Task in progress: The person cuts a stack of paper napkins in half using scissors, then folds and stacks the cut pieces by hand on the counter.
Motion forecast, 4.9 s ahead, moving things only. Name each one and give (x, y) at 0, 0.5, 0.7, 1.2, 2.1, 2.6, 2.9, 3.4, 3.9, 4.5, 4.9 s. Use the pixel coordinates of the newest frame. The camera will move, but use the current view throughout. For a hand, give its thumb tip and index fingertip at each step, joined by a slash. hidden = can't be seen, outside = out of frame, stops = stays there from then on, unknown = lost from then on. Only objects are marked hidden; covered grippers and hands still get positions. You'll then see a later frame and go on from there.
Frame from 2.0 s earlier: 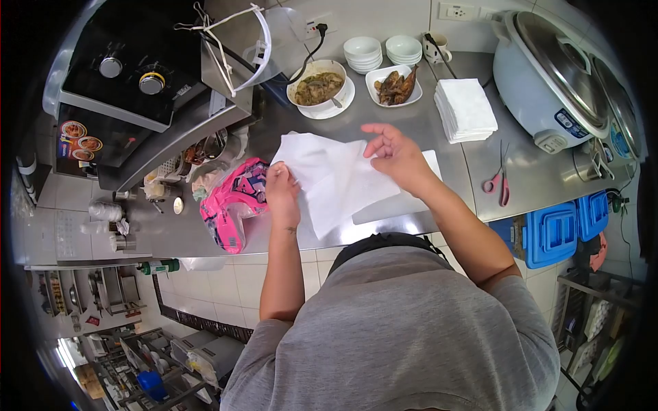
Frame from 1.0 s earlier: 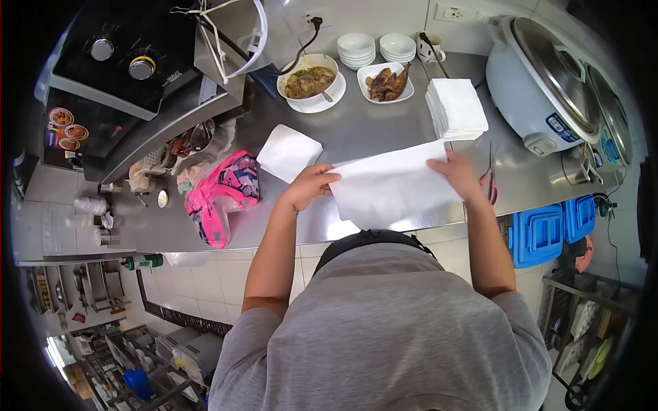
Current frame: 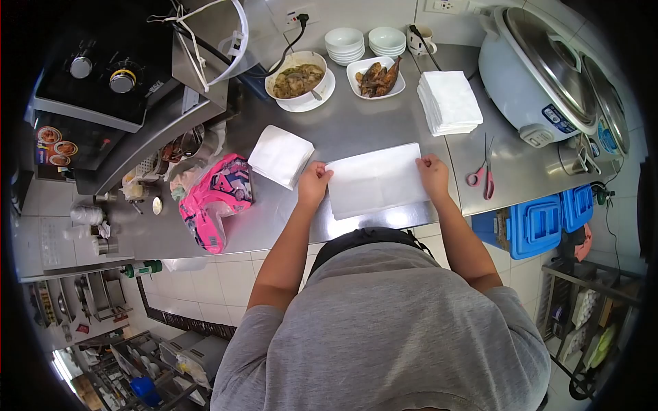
white paper napkin: (281, 155) (281, 155) (281, 155) (281, 149) (313, 178) (316, 157) (335, 163) (341, 197) (409, 183) (377, 179) (376, 183)
left hand: (330, 172)/(325, 168) (334, 172)/(325, 158) (305, 167)/(297, 153) (296, 164)/(293, 163) (273, 165)/(279, 170) (276, 172)/(283, 175) (292, 177)/(298, 165) (341, 195)/(340, 160) (351, 203)/(347, 197) (338, 186)/(337, 185) (334, 181)/(329, 184)
right hand: (418, 160)/(422, 162) (397, 164)/(405, 148) (366, 203)/(366, 175) (365, 204)/(364, 175) (339, 154)/(334, 111) (350, 145)/(358, 123) (359, 138)/(354, 129) (362, 194)/(353, 186) (458, 156)/(458, 153) (414, 158)/(420, 149) (422, 180)/(426, 162)

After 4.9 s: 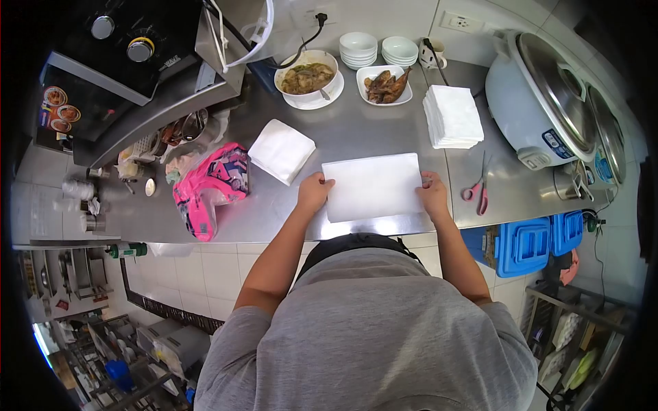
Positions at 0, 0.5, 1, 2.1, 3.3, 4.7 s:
white paper napkin: (282, 151) (282, 151) (283, 148) (288, 191) (372, 192) (368, 188)
left hand: (332, 182)/(326, 184) (331, 178)/(322, 173) (291, 159)/(289, 159) (233, 163)/(254, 145) (335, 180)/(333, 178) (289, 159)/(286, 158)
right hand: (418, 189)/(424, 173) (407, 180)/(414, 160) (355, 204)/(355, 176) (326, 168)/(319, 143) (408, 175)/(410, 172) (360, 212)/(359, 185)

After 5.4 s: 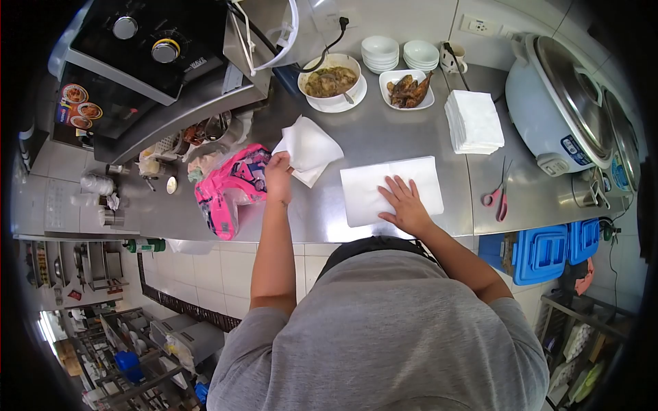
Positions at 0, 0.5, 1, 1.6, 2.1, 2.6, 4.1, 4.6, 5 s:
white paper napkin: (308, 146) (334, 154) (356, 181) (389, 197) stops
white paper napkin: hidden hidden (305, 150) (305, 150) (305, 150) (305, 150) (322, 180) (324, 170) (361, 168)
left hand: (286, 155)/(291, 152) (298, 167)/(306, 163) (313, 172)/(340, 170) (344, 184)/(341, 173) (349, 177)/(344, 171) (329, 165)/(321, 152) (260, 169)/(272, 155) (262, 167)/(272, 152) (361, 175)/(361, 148)
right hand: (382, 215)/(382, 188) (362, 161)/(376, 127) (373, 154)/(372, 144) (433, 173)/(433, 149) (435, 166)/(441, 147) (389, 195)/(390, 169) (378, 156)/(369, 141) (373, 152)/(371, 144) (396, 188)/(379, 179)

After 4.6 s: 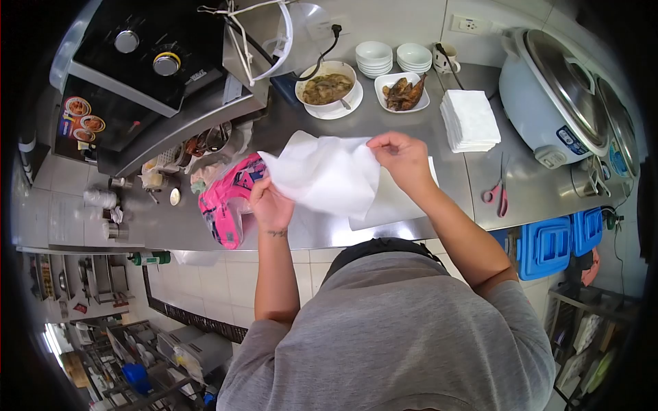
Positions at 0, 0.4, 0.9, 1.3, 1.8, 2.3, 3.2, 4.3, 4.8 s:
white paper napkin: (324, 175) (359, 170) (395, 201) (392, 195) (388, 191) (389, 192) (389, 192) hidden hidden
white paper napkin: hidden (306, 158) (306, 158) (306, 158) (306, 158) (306, 158) (304, 135) (374, 191) (402, 201)
left hand: (264, 175)/(273, 160) (360, 177)/(359, 151) (355, 194)/(352, 192) (352, 186)/(349, 187) (363, 186)/(353, 168) (376, 197)/(363, 172) (259, 158)/(265, 147) (366, 179)/(372, 139) (357, 193)/(357, 194)
right hand: (371, 155)/(369, 147) (395, 188)/(377, 179) (442, 174)/(440, 155) (429, 169)/(433, 152) (412, 174)/(412, 153) (395, 188)/(402, 162) (393, 172)/(403, 150) (400, 183)/(372, 167) (443, 174)/(449, 147)

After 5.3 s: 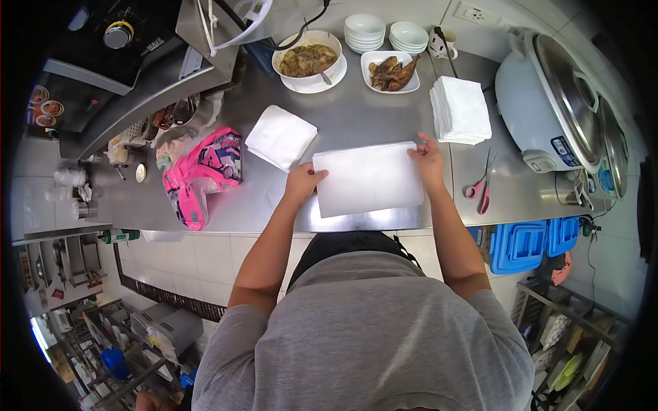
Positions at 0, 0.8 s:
right hand: (409, 151)/(418, 134) (370, 155)/(363, 137)

